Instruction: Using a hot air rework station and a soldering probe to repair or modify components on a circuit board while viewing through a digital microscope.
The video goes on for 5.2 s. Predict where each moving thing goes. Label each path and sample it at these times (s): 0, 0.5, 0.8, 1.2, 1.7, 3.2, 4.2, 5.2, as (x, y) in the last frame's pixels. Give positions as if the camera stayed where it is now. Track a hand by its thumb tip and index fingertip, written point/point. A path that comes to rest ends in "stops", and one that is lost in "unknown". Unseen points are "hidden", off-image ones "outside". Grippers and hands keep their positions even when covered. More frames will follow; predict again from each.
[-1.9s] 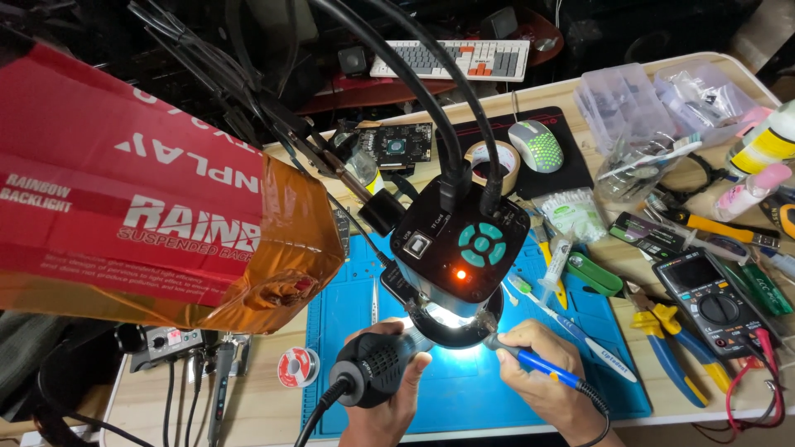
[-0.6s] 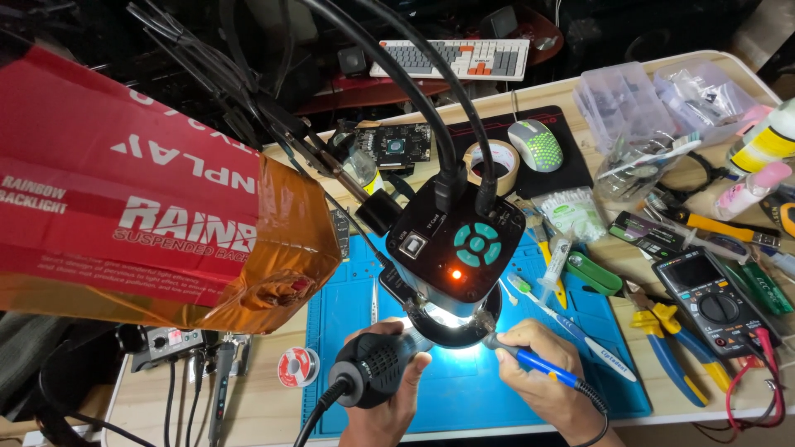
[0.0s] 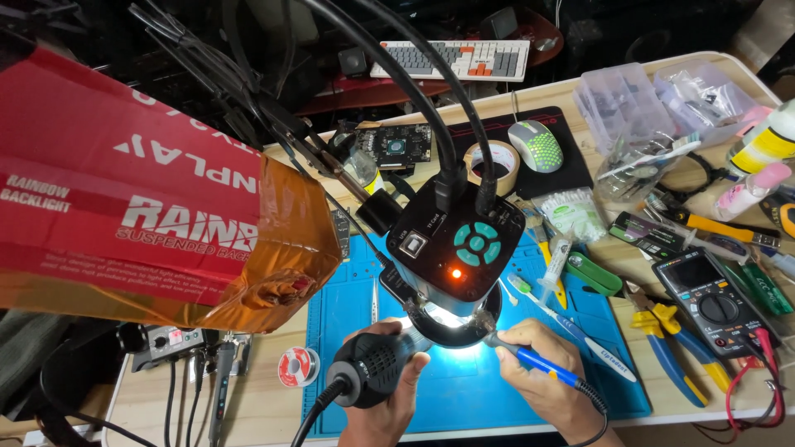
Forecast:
black hot air gun: (371, 365) (361, 371) (324, 401) hidden hidden (103, 385) (124, 354) (130, 342)
blue soldering iron: (528, 356) (540, 355) (546, 357) (554, 357) (562, 362) (557, 356) (563, 362) (560, 362)
left hand: (421, 358)/(396, 328) (411, 360)/(390, 328) (374, 378)/(356, 348) unknown
right hand: (500, 349)/(501, 339) (512, 344)/(517, 333) (513, 344)/(519, 330) (524, 342)/(530, 327) (534, 347)/(542, 329) (531, 341)/(540, 324) (535, 347)/(545, 329) (536, 350)/(543, 330)

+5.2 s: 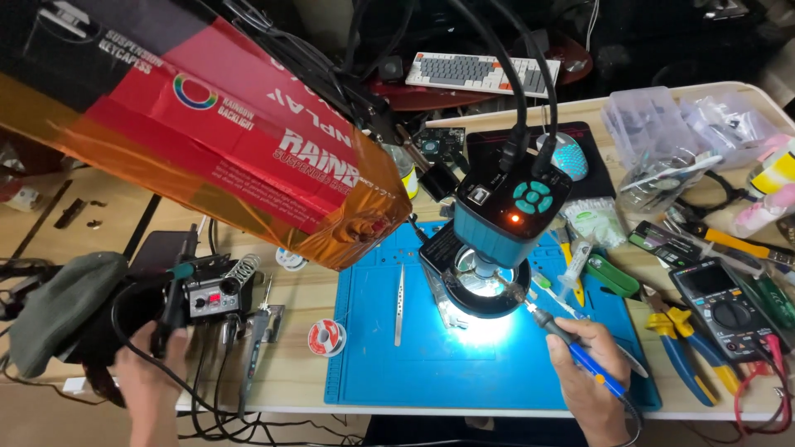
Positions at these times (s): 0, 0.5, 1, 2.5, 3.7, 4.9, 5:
black hot air gun: (175, 302) (178, 309) (175, 322) stops
blue soldering iron: (575, 351) (578, 352) (577, 354) (534, 349) (521, 348) (516, 350) (515, 349)
dark green circuit board: (465, 304) (465, 304) (465, 304) (466, 314) (460, 324) (449, 324) (449, 324)
left hand: (177, 333)/(151, 327) (164, 355)/(148, 340) (317, 427)/(310, 403) (429, 273)/(422, 277) (444, 360)/(437, 283) (438, 356)/(420, 280) (437, 355)/(420, 279)
right hand: (553, 339)/(560, 322) (555, 339)/(561, 323) (553, 337)/(563, 325) (505, 343)/(518, 312) (492, 354)/(507, 326) (493, 351)/(497, 331) (493, 352)/(495, 329)

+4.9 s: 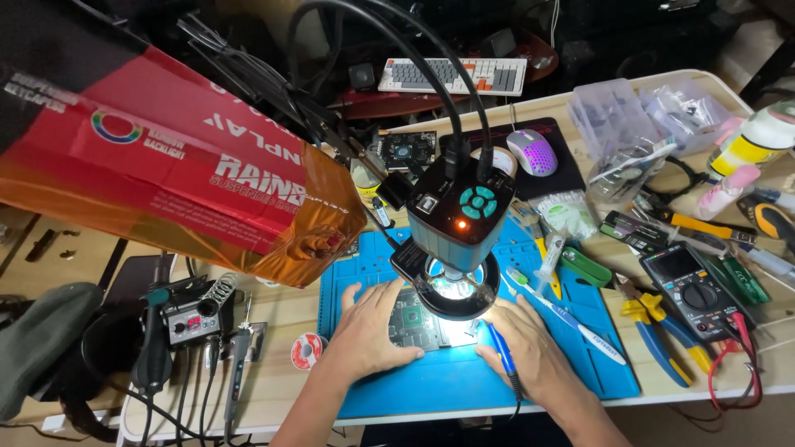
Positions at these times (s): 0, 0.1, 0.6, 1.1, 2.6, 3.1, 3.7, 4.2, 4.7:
blue soldering iron: (499, 343) (498, 342) (499, 345) (499, 346) (498, 351) (499, 352) (500, 345) (501, 347) (506, 365)

